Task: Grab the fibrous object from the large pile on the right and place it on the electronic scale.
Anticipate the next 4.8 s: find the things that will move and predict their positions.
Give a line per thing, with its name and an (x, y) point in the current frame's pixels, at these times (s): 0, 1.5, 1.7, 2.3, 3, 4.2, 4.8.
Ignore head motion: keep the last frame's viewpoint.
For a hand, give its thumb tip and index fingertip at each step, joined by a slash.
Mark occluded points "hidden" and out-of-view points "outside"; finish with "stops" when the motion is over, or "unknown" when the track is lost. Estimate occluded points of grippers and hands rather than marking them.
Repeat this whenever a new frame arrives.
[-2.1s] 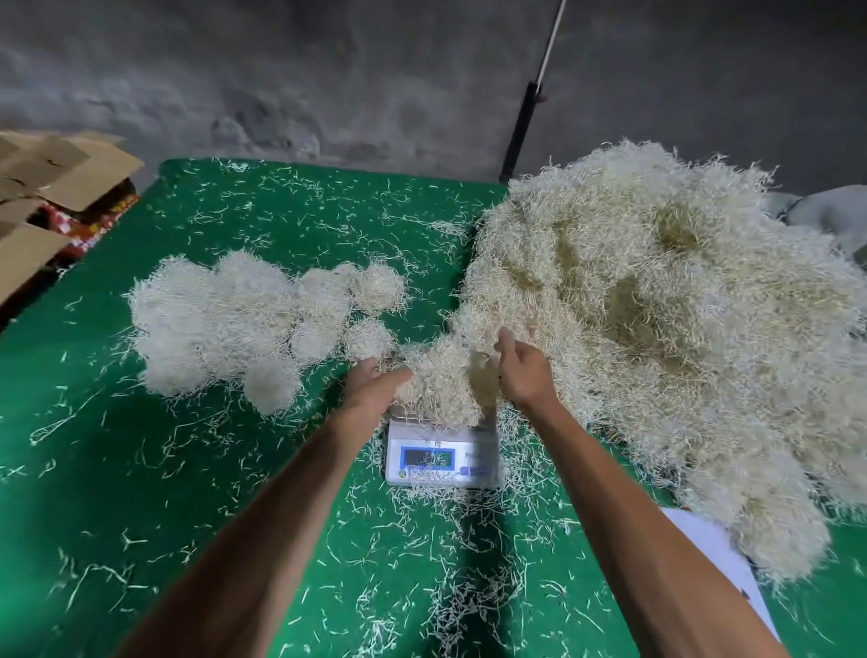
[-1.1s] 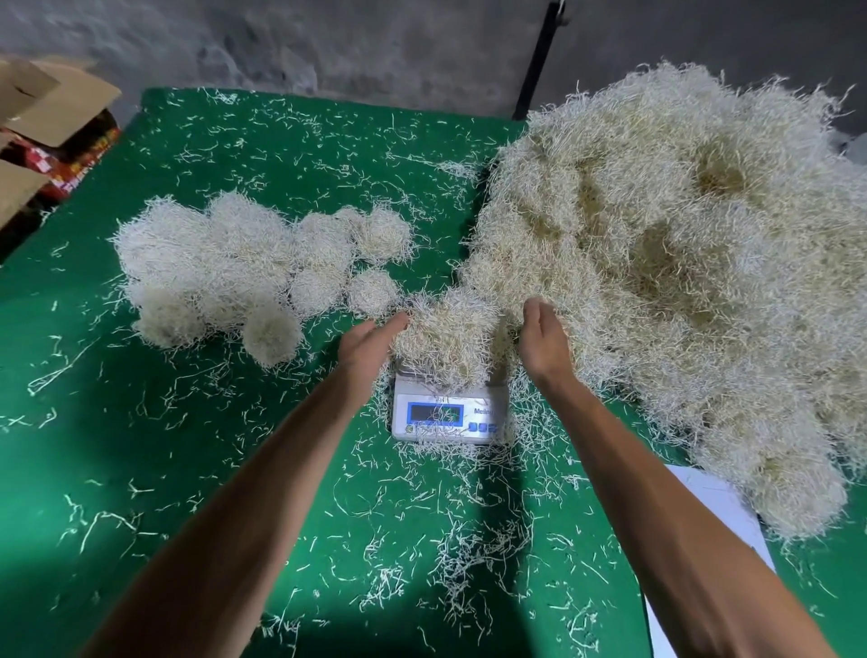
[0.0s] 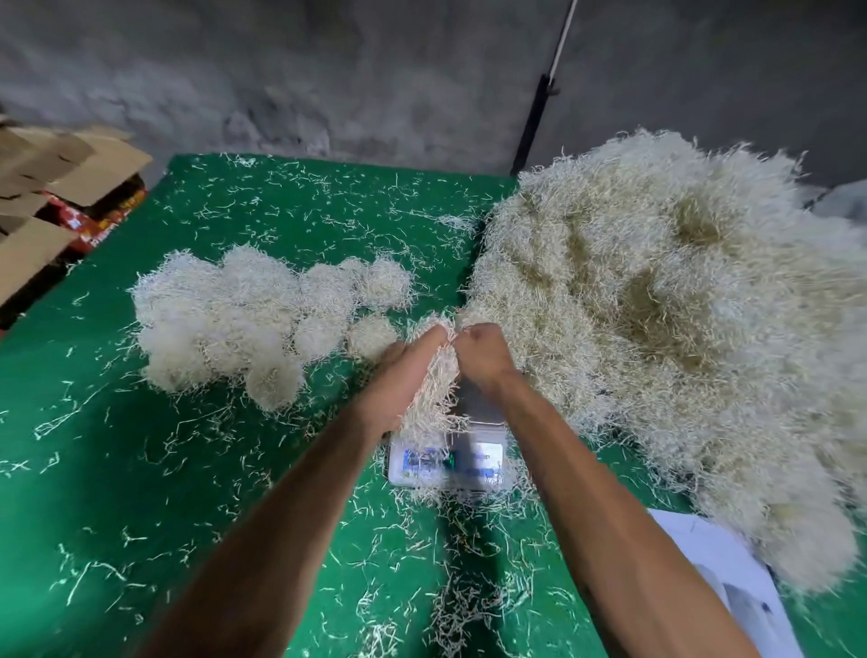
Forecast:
clump of pale shredded fibers: (431, 387) (464, 363) (468, 363) (427, 385) (426, 360) (440, 390) (440, 390)
left hand: (453, 322)/(424, 330) (483, 321)/(441, 309) (477, 335)/(427, 313) (418, 328)/(424, 329) (408, 338)/(400, 343) (343, 367)/(350, 362) (364, 457)/(378, 474)
right hand: (454, 333)/(461, 351) (473, 294)/(480, 316) (555, 300)/(556, 318) (387, 278)/(380, 275) (427, 372)/(449, 358) (527, 316)/(525, 309) (523, 449)/(510, 455)

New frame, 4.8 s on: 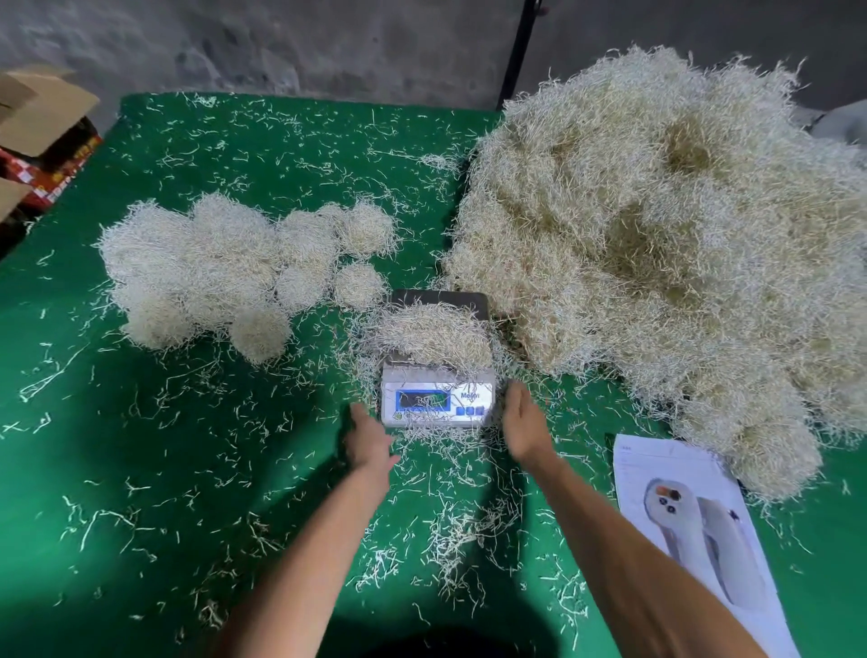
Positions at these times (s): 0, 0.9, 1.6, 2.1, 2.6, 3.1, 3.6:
left hand: (356, 401)/(372, 417) (382, 479)/(383, 471) (440, 487)/(441, 473) (401, 468)/(391, 444) (399, 452)/(394, 432) (402, 443)/(388, 421) (402, 440)/(387, 416)
right hand: (511, 387)/(499, 393) (477, 482)/(471, 470) (461, 470)/(457, 475) (458, 318)/(457, 323) (459, 238)/(465, 244) (457, 226)/(459, 223) (480, 202)/(479, 245)

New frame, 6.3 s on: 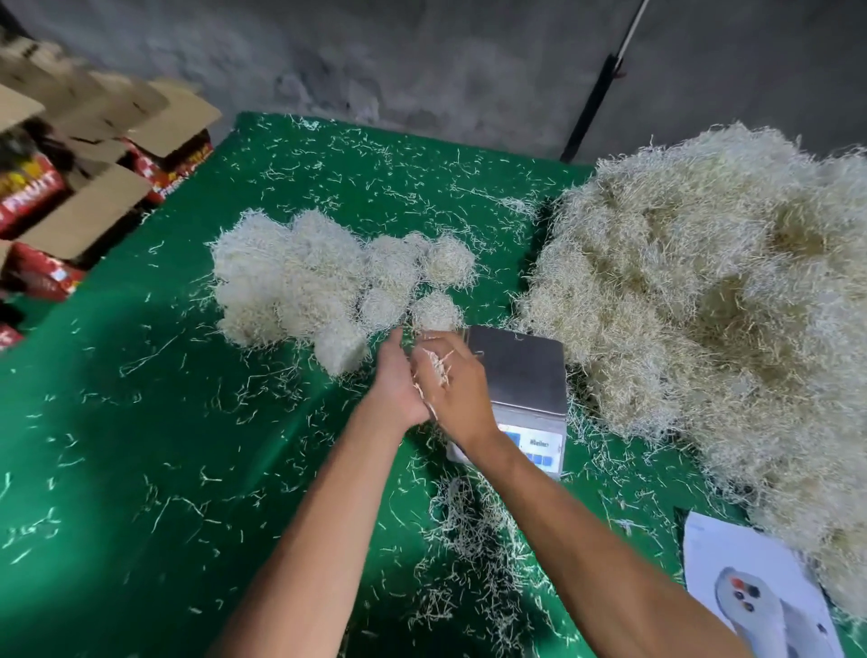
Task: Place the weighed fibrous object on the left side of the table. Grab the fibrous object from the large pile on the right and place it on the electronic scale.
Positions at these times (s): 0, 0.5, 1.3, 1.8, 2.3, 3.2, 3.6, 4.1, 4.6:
clump of pale shredded fibers: (431, 369) (419, 357) (408, 333) (415, 365) (428, 304) (393, 266) stops
clump of pale shredded fibers: hidden hidden hidden hidden hidden (637, 430) (624, 474) (525, 419) (482, 355)
right hand: (425, 349)/(417, 347) (395, 338)/(391, 310) (402, 331)/(384, 335) (409, 376)/(407, 323) (412, 306)/(441, 276) (616, 449)/(622, 451) (664, 437)/(645, 424) (557, 389)/(553, 368) (514, 384)/(514, 421)

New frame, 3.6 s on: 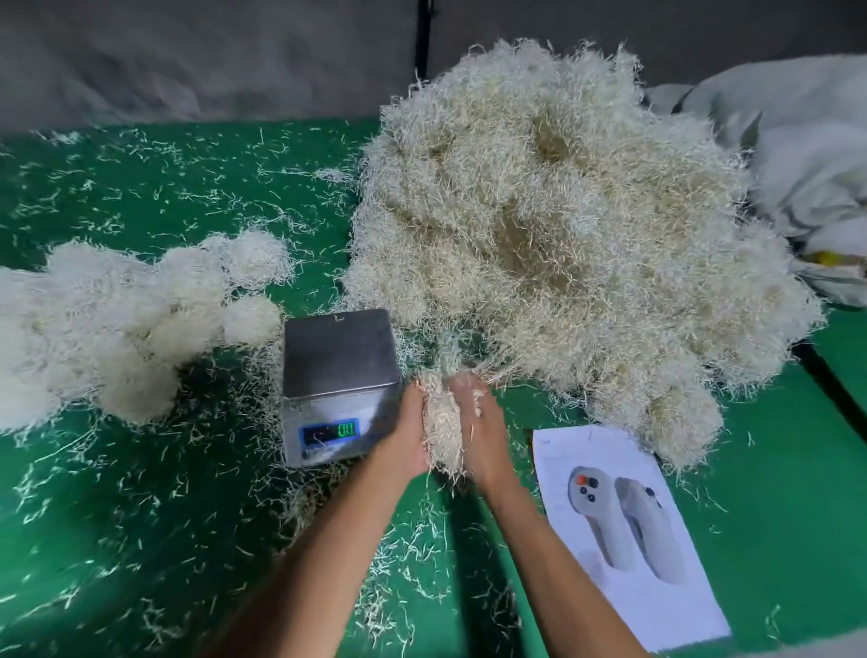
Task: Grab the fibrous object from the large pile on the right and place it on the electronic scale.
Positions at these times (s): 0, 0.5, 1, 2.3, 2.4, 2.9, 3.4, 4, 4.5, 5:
clump of pale shredded fibers: (443, 423) (300, 413) (246, 359) (332, 347) (330, 345) (334, 345) (334, 345) (334, 345) (376, 342) (369, 349)
left hand: (425, 385)/(457, 397) (310, 386)/(312, 369) (211, 295)/(197, 323) (283, 344)/(263, 351) (269, 342)/(252, 346) (133, 391)/(213, 407) (108, 408)/(216, 420) (239, 338)/(224, 325) (393, 345)/(387, 298) (380, 317)/(368, 294)
right hand: (451, 380)/(455, 367) (304, 374)/(325, 347) (281, 380)/(309, 414) (390, 327)/(415, 324) (389, 314)/(404, 330) (435, 324)/(440, 316) (452, 340)/(453, 333) (423, 355)/(420, 357) (394, 301)/(411, 323) (392, 292)/(399, 302)

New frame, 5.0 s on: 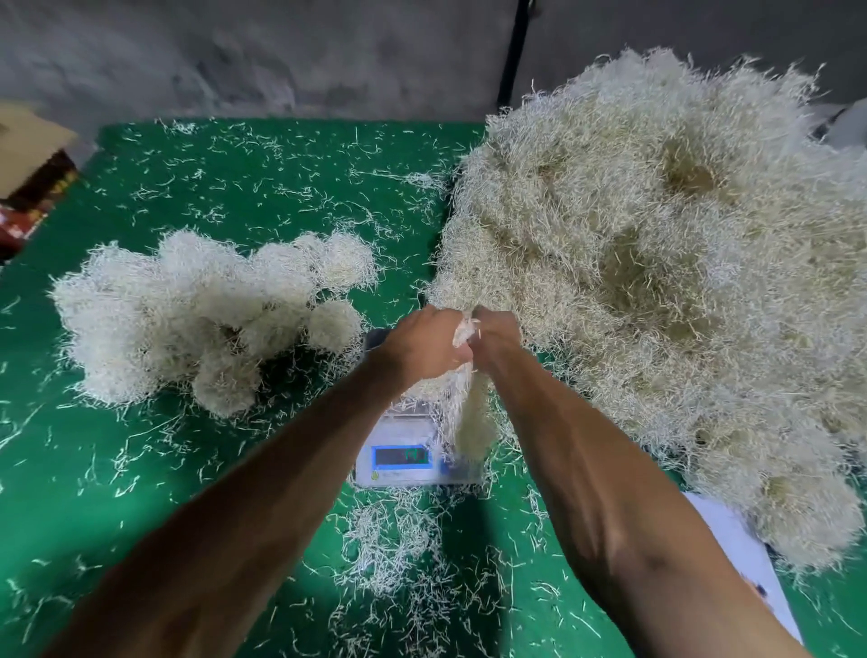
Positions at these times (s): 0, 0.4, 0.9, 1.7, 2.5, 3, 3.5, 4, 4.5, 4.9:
clump of pale shredded fibers: (450, 373) (435, 353) (449, 363) (411, 387) (399, 379) (399, 379) (413, 366) (425, 373) (418, 353) (408, 366)
left hand: (472, 346)/(459, 319) (423, 342)/(397, 300) (468, 320)/(460, 335) (410, 364)/(371, 343) (321, 372)/(348, 406) (284, 396)/(325, 409) (439, 402)/(413, 322) (456, 362)/(443, 369) (411, 313)/(403, 319) (376, 377)/(374, 369)
right hand: (482, 316)/(485, 326) (555, 265)/(552, 284) (552, 250)/(539, 249) (417, 387)/(435, 397) (503, 381)/(492, 397) (496, 400)/(489, 408) (423, 367)/(439, 367) (488, 330)/(486, 331) (530, 333)/(564, 298) (440, 378)/(454, 343)

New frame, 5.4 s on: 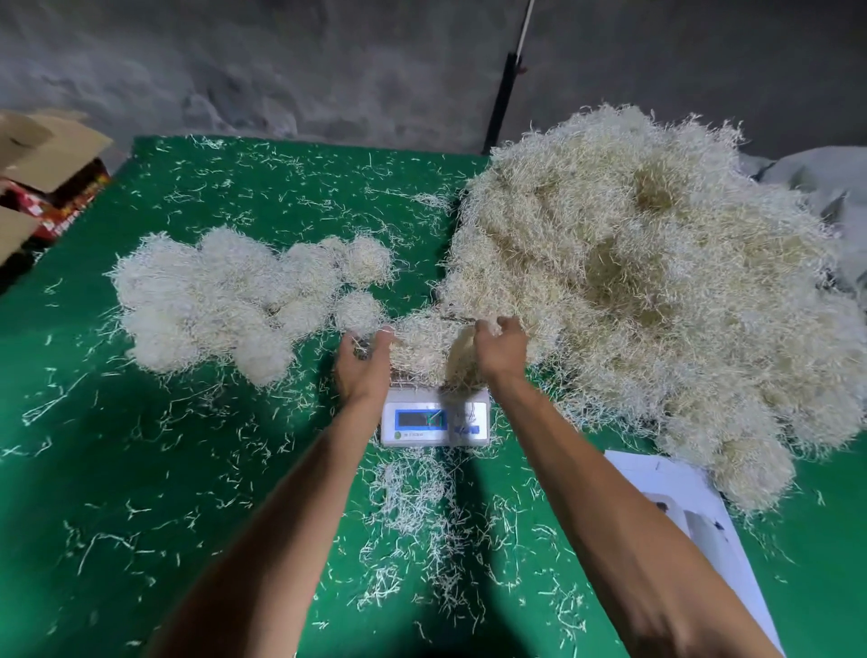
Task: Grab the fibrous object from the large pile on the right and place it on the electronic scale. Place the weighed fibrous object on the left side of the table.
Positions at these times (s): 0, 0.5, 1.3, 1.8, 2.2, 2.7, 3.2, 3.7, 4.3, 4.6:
clump of pale shredded fibers: (428, 349) (416, 362) (429, 354) (429, 354) (429, 354) (403, 324) (353, 317) (334, 322) (342, 338) (325, 353)
left hand: (389, 327)/(351, 329) (350, 360)/(364, 387) (327, 336)/(358, 369) (308, 349)/(338, 377) (311, 344)/(338, 376) (387, 313)/(394, 322) (350, 308)/(366, 315) (315, 318)/(339, 317) (343, 332)/(373, 339) (306, 331)/(338, 326)
right hand: (479, 323)/(499, 319) (482, 324)/(516, 337) (503, 310)/(500, 319) (525, 311)/(519, 318) (525, 310)/(518, 317) (390, 300)/(398, 305) (358, 308)/(360, 292) (347, 316)/(338, 299) (321, 319)/(331, 288) (318, 342)/(303, 336)

